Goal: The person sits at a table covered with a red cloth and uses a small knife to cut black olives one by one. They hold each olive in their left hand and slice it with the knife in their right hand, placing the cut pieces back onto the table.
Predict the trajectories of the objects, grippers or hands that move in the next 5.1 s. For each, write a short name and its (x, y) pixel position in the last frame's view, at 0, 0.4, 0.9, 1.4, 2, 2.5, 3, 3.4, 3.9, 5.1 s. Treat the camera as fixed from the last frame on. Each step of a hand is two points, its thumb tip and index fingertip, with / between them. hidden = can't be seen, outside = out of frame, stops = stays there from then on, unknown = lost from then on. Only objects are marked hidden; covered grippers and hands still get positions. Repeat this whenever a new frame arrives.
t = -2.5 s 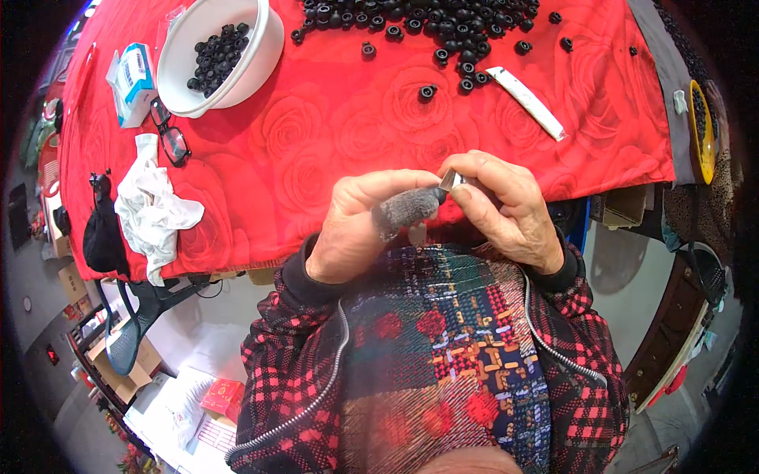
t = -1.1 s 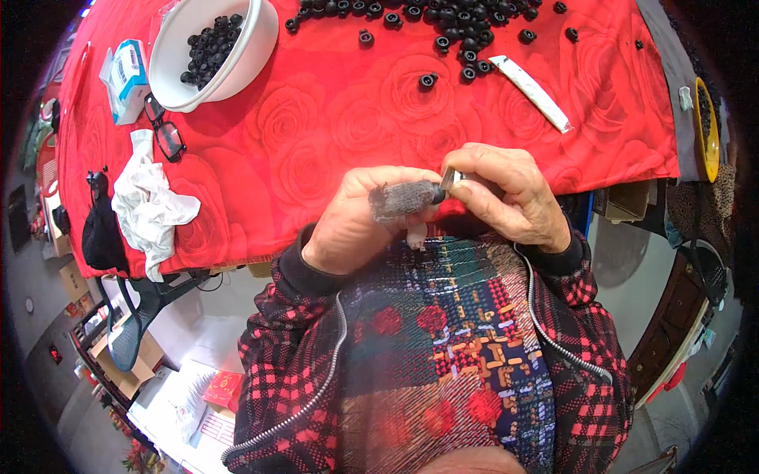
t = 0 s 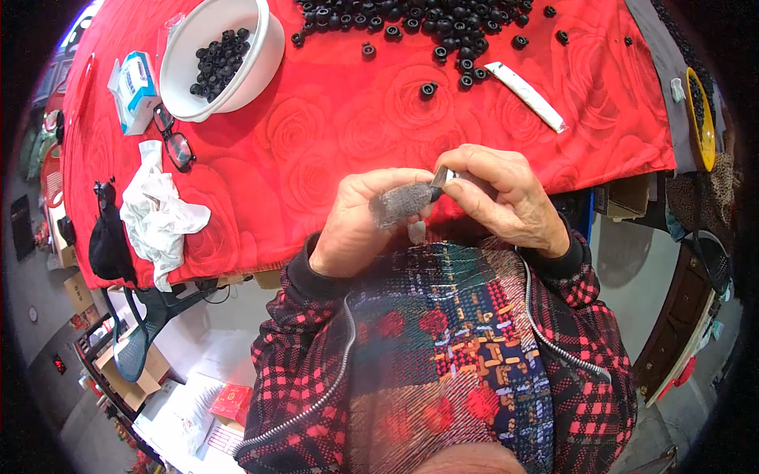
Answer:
small metal knife: (444, 178) (447, 183) (441, 234) (450, 214) (488, 166) (490, 169) (503, 167) (478, 187) (474, 193) (496, 268)
black olive: (434, 192) (437, 199) (414, 171) (431, 188) hidden hidden hidden hidden hidden hidden
black olive: (428, 90) (428, 90) (428, 90) (428, 90) (428, 90) (431, 90) (436, 130) (440, 174) (432, 185) (445, 209)
left hand: (411, 192)/(433, 181) (417, 195)/(438, 186) (400, 174)/(425, 174) (413, 182)/(432, 187) (215, 107)/(217, 81) (413, 89)/(413, 74) (411, 119)/(437, 122) (416, 161)/(444, 168) (408, 168)/(436, 160) (429, 215)/(454, 200)
right hand: (453, 187)/(445, 176) (457, 193)/(446, 176) (457, 234)/(448, 220) (431, 209)/(430, 171) (462, 157)/(471, 153) (468, 154)/(476, 146) (459, 162)/(471, 137) (439, 192)/(445, 161) (437, 201)/(437, 168) (443, 235)/(452, 205)

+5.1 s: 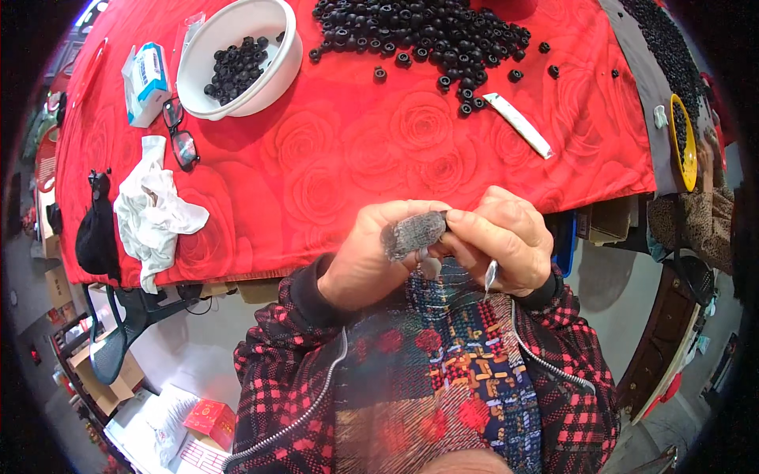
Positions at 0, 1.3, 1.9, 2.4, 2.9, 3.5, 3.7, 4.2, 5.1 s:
small metal knife: (491, 274) (452, 200) (449, 204) (448, 212) (455, 193) (446, 200) (446, 199) (450, 201) (469, 242)
black olive: (445, 220) (446, 213) (443, 215) (438, 202) (436, 203) (439, 213) (439, 212) (440, 209) (439, 232)
left hand: (429, 227)/(451, 214) (414, 216)/(439, 203) (415, 212)/(440, 207) (413, 198)/(434, 198) (413, 200)/(437, 199) (416, 201)/(437, 207) (415, 199)/(439, 209) (420, 199)/(439, 206) (425, 252)/(439, 239)
right hand: (441, 246)/(453, 215) (460, 210)/(449, 193) (456, 211)/(447, 198) (457, 221)/(443, 191) (461, 203)/(451, 187) (454, 210)/(448, 196) (454, 209)/(447, 197) (458, 207)/(448, 195) (445, 247)/(441, 216)

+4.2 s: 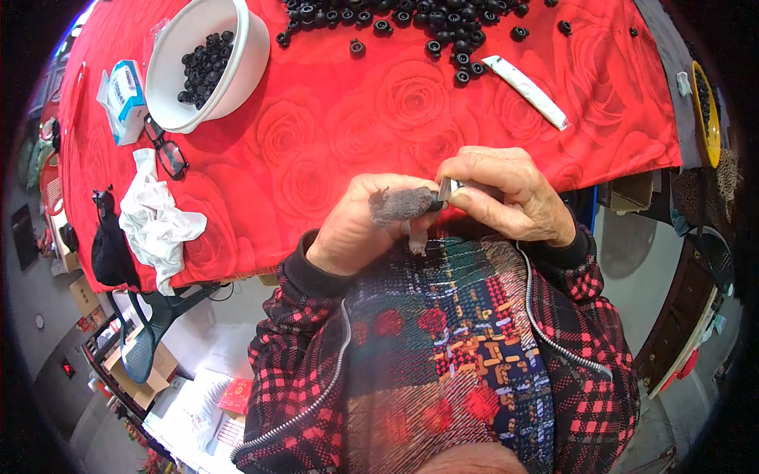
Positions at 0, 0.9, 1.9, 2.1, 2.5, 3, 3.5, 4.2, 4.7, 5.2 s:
small metal knife: (449, 188) (470, 239) (458, 195) (451, 193) (451, 191) (450, 185) (450, 184) (453, 218) (476, 238) (440, 203)
black olive: (436, 201) (435, 225) (438, 216) (437, 212) (436, 207) (438, 200) (438, 200) (433, 194) (424, 213) (427, 219)
left hand: (414, 189)/(439, 192) (425, 244)/(439, 231) (419, 221)/(441, 201) (417, 216)/(439, 197) (415, 210)/(436, 192) (413, 199)/(435, 181) (413, 197)/(436, 183) (411, 192)/(437, 186) (400, 220)/(428, 200) (411, 229)/(427, 201)
right hand: (458, 195)/(447, 182) (443, 243)/(436, 212) (471, 209)/(453, 187) (465, 204)/(449, 185) (463, 203)/(448, 182) (461, 197)/(449, 179) (461, 196)/(451, 179) (442, 218)/(434, 182) (451, 248)/(450, 205) (449, 217)/(438, 198)

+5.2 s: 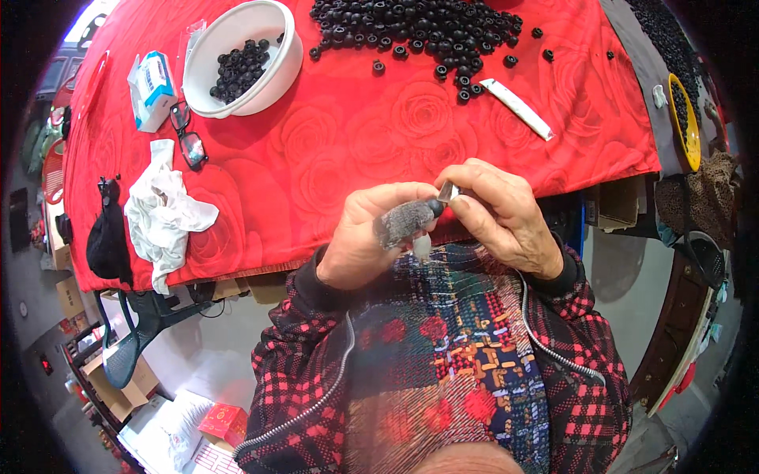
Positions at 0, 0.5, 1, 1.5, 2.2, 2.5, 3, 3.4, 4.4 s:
small metal knife: (448, 191) (446, 187) (445, 179) (474, 182) (450, 233) (449, 227) (463, 188) (479, 167) (479, 183)
black olive: (436, 207) (434, 200) (433, 191) (425, 186) (428, 197) (428, 191) (314, 131) hidden hidden
left hand: (422, 216)/(437, 191) (414, 199)/(432, 185) (413, 192)/(433, 179) (414, 192)/(426, 180) (412, 202)/(424, 182) (413, 193)/(427, 173) (302, 130)/(305, 106) (217, 86)/(196, 57) unknown
right hand: (457, 202)/(447, 186) (454, 200)/(445, 179) (453, 191)/(447, 171) (462, 206)/(457, 179) (454, 230)/(437, 184) (453, 229)/(437, 182) (461, 192)/(450, 159) (471, 176)/(467, 150) (457, 184)/(458, 170)

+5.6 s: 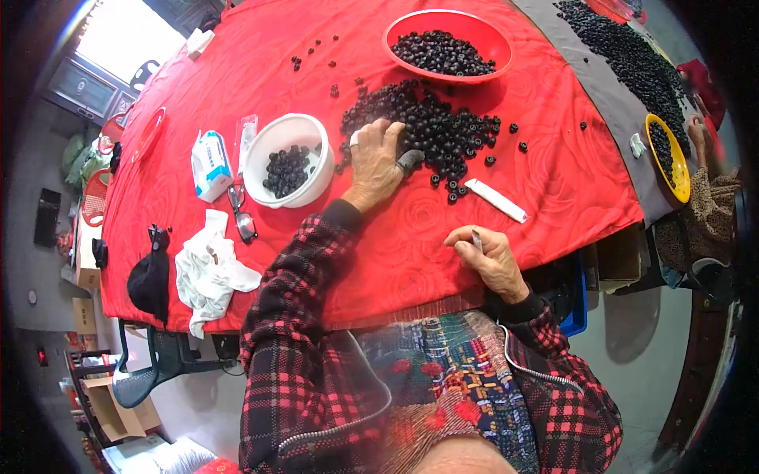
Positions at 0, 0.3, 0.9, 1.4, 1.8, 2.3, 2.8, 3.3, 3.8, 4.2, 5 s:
small metal knife: (477, 242) (478, 240) (480, 239) (480, 241) (477, 252) (435, 264) (427, 259) (428, 256) (426, 257) (424, 256) (429, 285)
black olive: hidden hidden hidden hidden (416, 262) (414, 272) (415, 268) (417, 266) (416, 266) (416, 266) (404, 248)
handful of black olives: (391, 126) (407, 184) (404, 204) stops
left hand: (419, 156)/(403, 126) (421, 206)/(413, 165) (380, 242)/(369, 218) (398, 230)/(399, 215) (403, 262)/(421, 255) (409, 280)/(420, 263) (408, 277)/(418, 261) (407, 273)/(420, 259) (406, 271)/(419, 260) (406, 270)/(419, 260) (394, 248)/(411, 248)
right hand: (457, 247)/(450, 245) (459, 244)/(450, 242) (460, 244)/(451, 242) (460, 247)/(452, 243) (450, 258)/(440, 239) (442, 271)/(432, 259) (432, 266)/(428, 252) (432, 265)/(429, 251) (431, 264)/(427, 249) (429, 264)/(425, 252) (433, 293)/(428, 289)

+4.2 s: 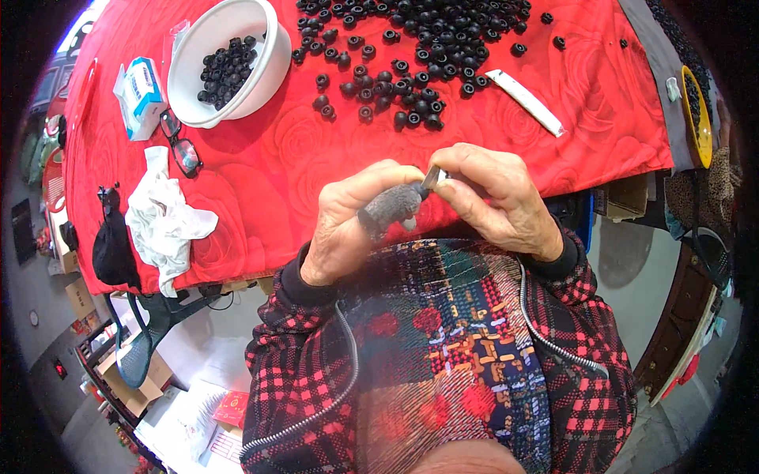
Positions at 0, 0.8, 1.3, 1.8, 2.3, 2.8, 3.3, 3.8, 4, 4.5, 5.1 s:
small metal knife: (435, 178) (442, 220) (449, 209) (470, 203) (478, 190) (475, 183) (461, 193) (463, 210) (463, 212) (470, 217) (447, 185)
black olive: (422, 191) (403, 164) (432, 190) (286, 127) hidden hidden hidden hidden hidden hidden hidden
black olive: (327, 113) (327, 113) (327, 113) (327, 113) (323, 116) (365, 136) (418, 191) (423, 200) (425, 199) stops
left hand: (409, 200)/(426, 181) (389, 165)/(412, 163) (416, 192)/(431, 186) (273, 136)/(276, 110) (321, 114)/(312, 103) (360, 143)/(370, 120) (408, 201)/(421, 173) (415, 212)/(428, 184) (417, 219)/(427, 184) (412, 205)/(432, 189) (412, 207)/(429, 187)
right hand: (443, 190)/(436, 171) (448, 232)/(441, 226) (442, 211)/(432, 176) (454, 204)/(450, 183) (459, 191)/(460, 172) (453, 192)/(453, 169) (431, 205)/(428, 175) (434, 206)/(428, 185) (435, 206)/(432, 186) (439, 212)/(439, 192) (459, 191)/(444, 173)

